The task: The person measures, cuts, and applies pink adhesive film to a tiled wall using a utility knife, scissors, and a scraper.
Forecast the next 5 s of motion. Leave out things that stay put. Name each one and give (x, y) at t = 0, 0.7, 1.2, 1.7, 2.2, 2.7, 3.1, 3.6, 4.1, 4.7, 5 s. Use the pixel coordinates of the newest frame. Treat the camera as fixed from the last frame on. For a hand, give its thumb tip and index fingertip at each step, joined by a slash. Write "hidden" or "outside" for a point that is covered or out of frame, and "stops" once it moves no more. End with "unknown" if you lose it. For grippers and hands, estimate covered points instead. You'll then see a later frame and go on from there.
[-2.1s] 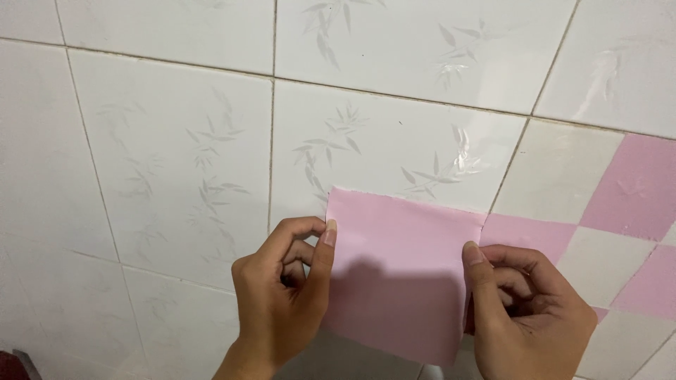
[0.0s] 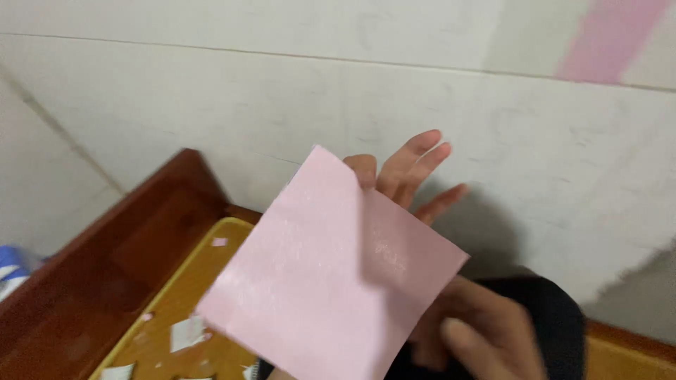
pink adhesive film square: (330, 269) (438, 246) (466, 117) (460, 54) (450, 70) (449, 66) (446, 69) (451, 69) (456, 72) (457, 70) (457, 66)
left hand: (331, 259)/(388, 224) (378, 229)/(380, 212) (351, 109)/(357, 48) (409, 37)/(380, 1) (391, 34)/(387, 35) (391, 29)/(388, 31) (386, 24)/(386, 25) (382, 14)/(382, 20) (384, 6)/(386, 13) stops
right hand: (441, 341)/(439, 320) (491, 263)/(483, 232) (537, 185)/(520, 167) (506, 100)/(508, 90) (496, 110)/(497, 101) (496, 102)/(491, 103) (491, 109)/(489, 107) (501, 119)/(493, 108) (507, 130)/(503, 114) (512, 132)/(499, 109) (514, 127)/(500, 106)

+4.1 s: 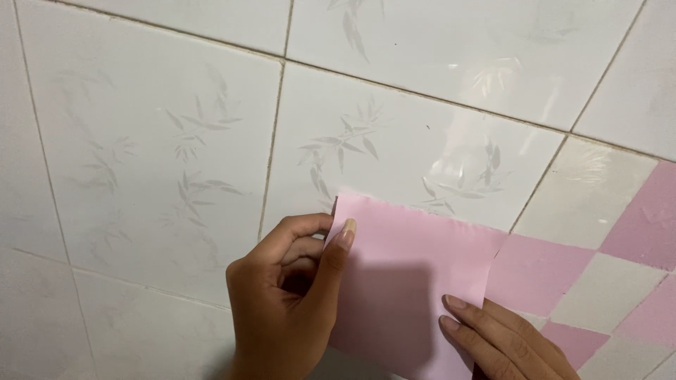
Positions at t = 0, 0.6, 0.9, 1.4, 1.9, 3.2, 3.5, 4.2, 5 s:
pink adhesive film square: (408, 291) (409, 291) (411, 290) (400, 286) outside outside outside outside outside
left hand: (349, 237)/(347, 235) (348, 239)/(347, 233) (346, 236)/(345, 231) (334, 270)/(327, 259) outside outside outside outside outside
right hand: (448, 339)/(446, 327) (455, 346)/(442, 323) (459, 346)/(445, 324) (462, 363)/(468, 326) outside outside outside outside outside

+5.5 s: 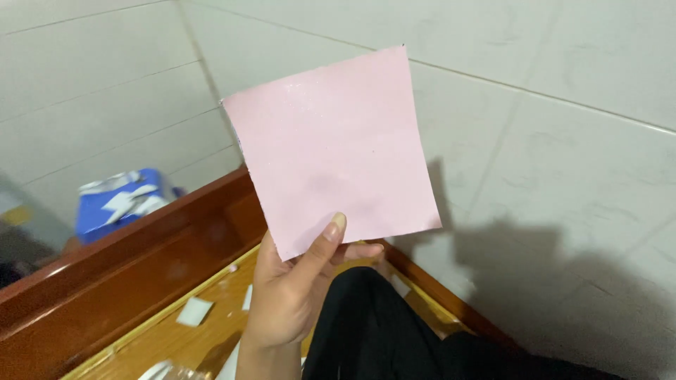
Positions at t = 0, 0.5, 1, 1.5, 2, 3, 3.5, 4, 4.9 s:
pink adhesive film square: (336, 153) (272, 177) (303, 228) (318, 241) (339, 243) (356, 247) (356, 252) (379, 267) (370, 298)
green-handled scissors: hidden hidden (339, 375) (344, 361) (359, 354) (372, 361) (374, 362) (385, 366) (380, 376)
left hand: (333, 232)/(338, 195) (269, 253)/(277, 213) (292, 287)/(275, 247) (310, 297)/(322, 273) (330, 295)/(328, 264) (343, 302)/(357, 281) (346, 305)/(360, 283) (364, 313)/(366, 307) (364, 330)/(366, 328)

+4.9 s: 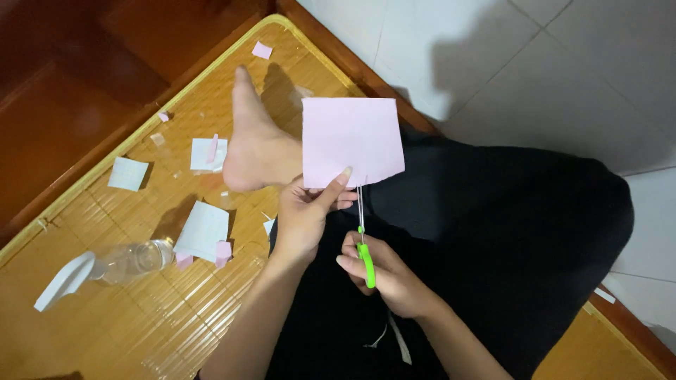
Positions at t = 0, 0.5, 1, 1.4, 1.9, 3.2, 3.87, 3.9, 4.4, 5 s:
pink adhesive film square: (352, 141) (350, 143) (339, 147) (340, 147) (337, 152) (355, 156) (354, 158) (353, 158) (353, 158) (347, 158)
left hand: (342, 182)/(344, 178) (340, 187)/(342, 185) (333, 193)/(336, 191) (334, 194)/(338, 191) (332, 197)/(335, 197) (348, 199)/(345, 206) (346, 198)/(344, 207) (346, 198)/(343, 207) (346, 199)/(343, 206) (340, 195)/(337, 204)
right hand: (344, 260)/(354, 267) (341, 258)/(350, 269) (341, 260)/(344, 267) (345, 262)/(344, 262) (335, 257)/(341, 265) (342, 241)/(346, 253) stops

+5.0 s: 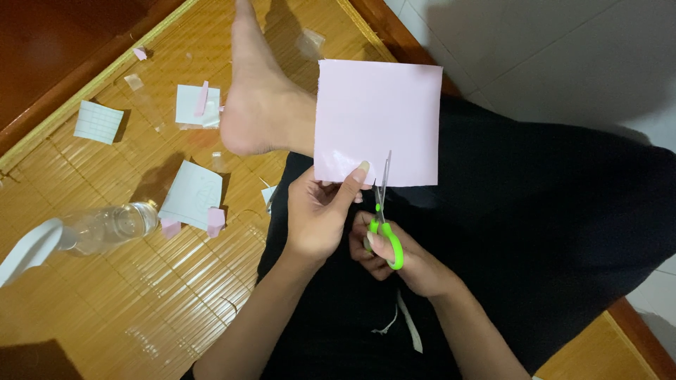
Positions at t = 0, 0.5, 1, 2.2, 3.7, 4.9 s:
pink adhesive film square: (377, 123) (384, 123) (388, 124) (378, 138) stops
left hand: (364, 170)/(359, 180) (370, 172)/(365, 183) (377, 178)/(372, 188) (363, 165)/(353, 159) (366, 167)/(358, 161) (365, 176)/(316, 99)
right hand: (367, 229)/(361, 242) (367, 223)/(354, 235) (369, 216)/(354, 229) (356, 229)/(360, 242) (364, 227)/(353, 244) (363, 223)/(360, 244)

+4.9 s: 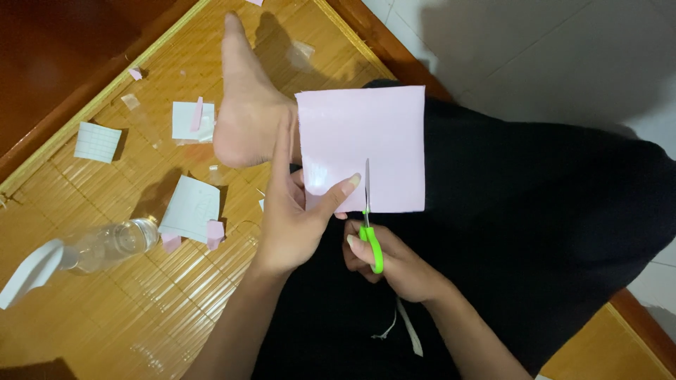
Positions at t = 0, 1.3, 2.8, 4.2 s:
pink adhesive film square: (363, 150) (364, 163) (368, 167) (364, 173)
green-handled scissors: (368, 218) (370, 225) (368, 226) (368, 238)
left hand: (349, 189)/(296, 117) (351, 227)/(351, 166) (349, 231)/(355, 172) (346, 240)/(351, 176)
right hand: (353, 234)/(353, 255) (357, 244)/(353, 259) (355, 246)/(357, 267) (354, 256)/(355, 276)

